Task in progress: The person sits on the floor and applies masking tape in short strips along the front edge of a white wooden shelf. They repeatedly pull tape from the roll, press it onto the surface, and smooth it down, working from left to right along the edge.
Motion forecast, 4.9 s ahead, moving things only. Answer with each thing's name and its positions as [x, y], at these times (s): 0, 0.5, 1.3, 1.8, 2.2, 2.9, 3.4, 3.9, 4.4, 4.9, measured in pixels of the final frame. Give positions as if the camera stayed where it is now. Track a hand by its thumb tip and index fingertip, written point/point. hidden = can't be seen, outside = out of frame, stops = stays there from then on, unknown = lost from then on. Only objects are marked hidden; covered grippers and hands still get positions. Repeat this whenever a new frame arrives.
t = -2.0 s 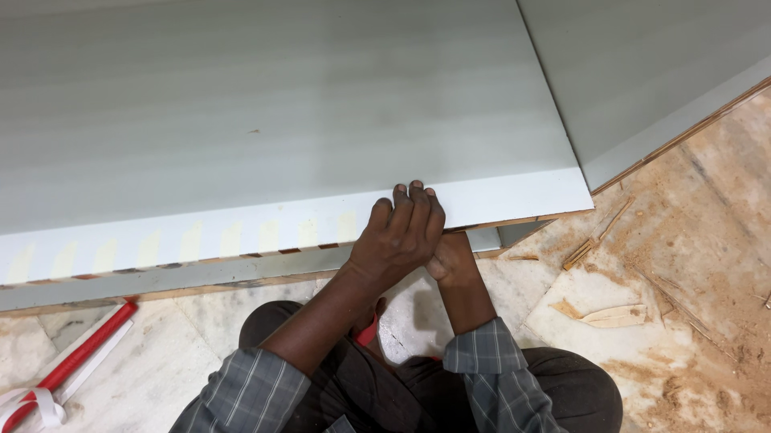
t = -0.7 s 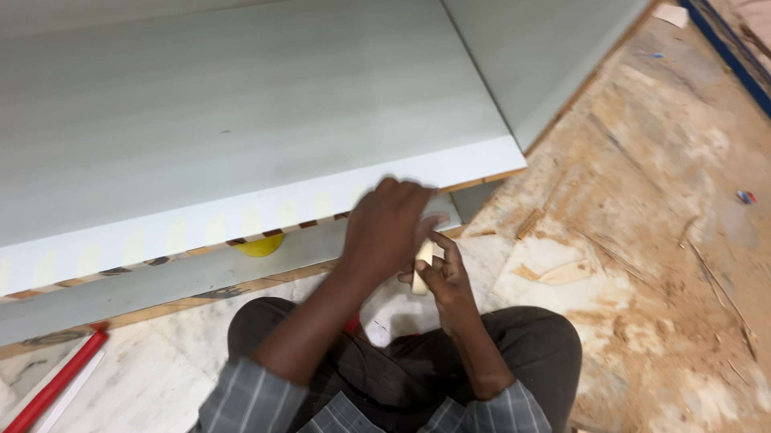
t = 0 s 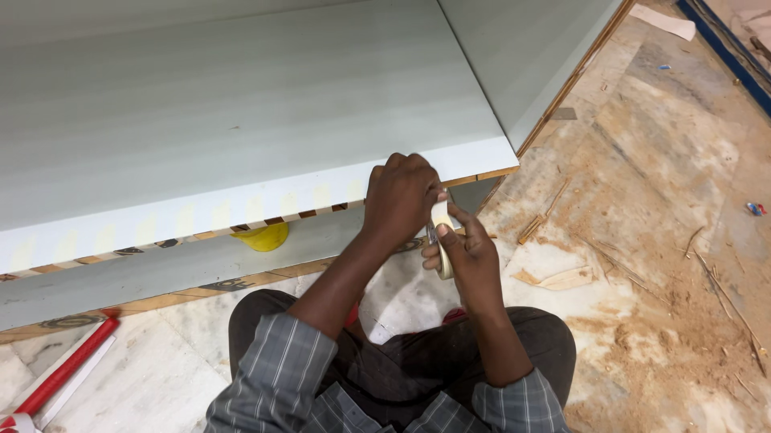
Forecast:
cream masking tape roll: [442, 242] [435, 242] [420, 242] [418, 242] [408, 239] hidden hidden hidden [381, 208] [461, 256]
left hand: [442, 193]/[433, 194] [427, 168]/[417, 169] [418, 162]/[413, 128] [425, 203]/[416, 177] [414, 202]/[405, 164] [408, 175]/[408, 169] [414, 175]/[410, 173] [412, 177]/[402, 163] [421, 137]/[411, 133] [470, 234]/[455, 228]
right hand: [440, 226]/[443, 207] [433, 215]/[431, 205] [423, 216]/[419, 205] [420, 219]/[415, 211] [411, 213]/[403, 212] [413, 189]/[409, 181] [402, 175]/[390, 174] [411, 190]/[379, 178] [402, 173]/[394, 167] [451, 257]/[464, 216]

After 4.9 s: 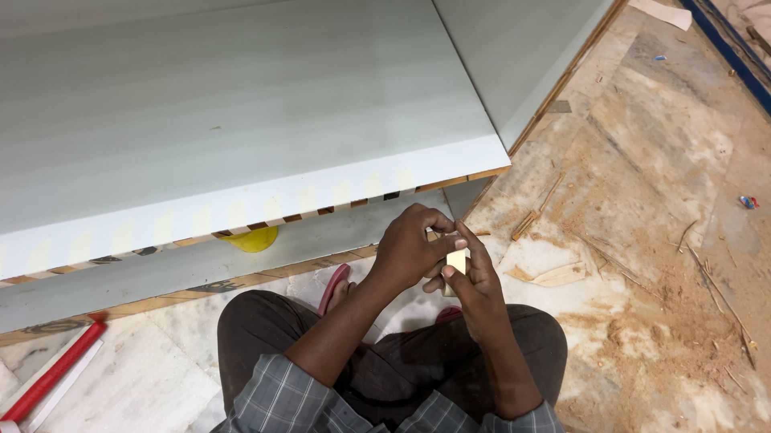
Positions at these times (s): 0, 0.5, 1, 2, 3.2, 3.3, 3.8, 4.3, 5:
cream masking tape roll: [454, 265] [451, 231] [447, 226] [442, 230] hidden hidden hidden hidden [457, 205]
left hand: [463, 243]/[447, 236] [447, 167]/[434, 170] [443, 162]/[429, 163] [441, 164]/[431, 157] [423, 180]/[431, 148] [424, 178]/[431, 148] [417, 166]/[423, 162] [445, 185]/[432, 152] [449, 186]/[451, 147]
right hand: [444, 266]/[457, 222] [455, 204]/[465, 188] [451, 198]/[451, 187] [448, 204]/[442, 193] [430, 203]/[423, 185] [428, 194]/[421, 182] [417, 168]/[394, 162] [427, 179]/[398, 161] [472, 185]/[483, 181]

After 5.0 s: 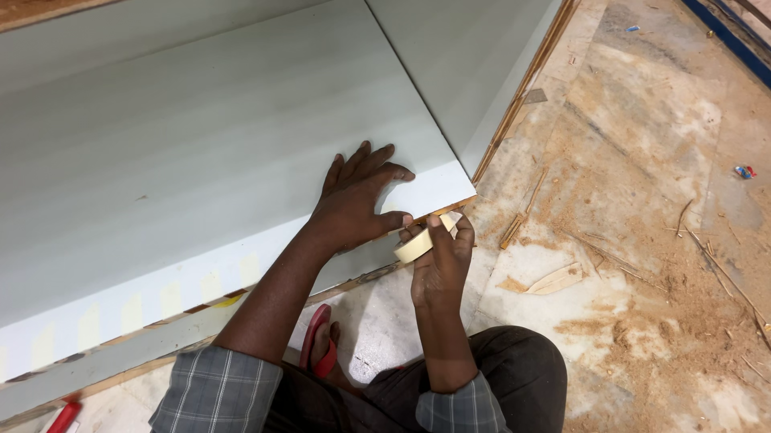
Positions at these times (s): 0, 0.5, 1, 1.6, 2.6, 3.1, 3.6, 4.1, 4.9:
cream masking tape roll: [423, 241] [415, 239] [414, 239] [439, 243] [479, 284] [463, 293] [465, 299] [462, 301] [478, 277]
left hand: [409, 225]/[406, 180] [411, 225]/[408, 181] [410, 225]/[408, 182] [404, 214]/[412, 171] [383, 201]/[383, 168] [386, 228]/[398, 183] [416, 197]/[422, 172] [454, 191]/[436, 151] [433, 201]/[451, 183]
right hand: [434, 219]/[448, 209] [420, 214]/[439, 200] [420, 214]/[438, 199] [450, 222]/[456, 208] [490, 263]/[493, 251] [471, 274]/[474, 261] [471, 280]/[476, 267] [469, 282]/[473, 270] [468, 280]/[491, 253]

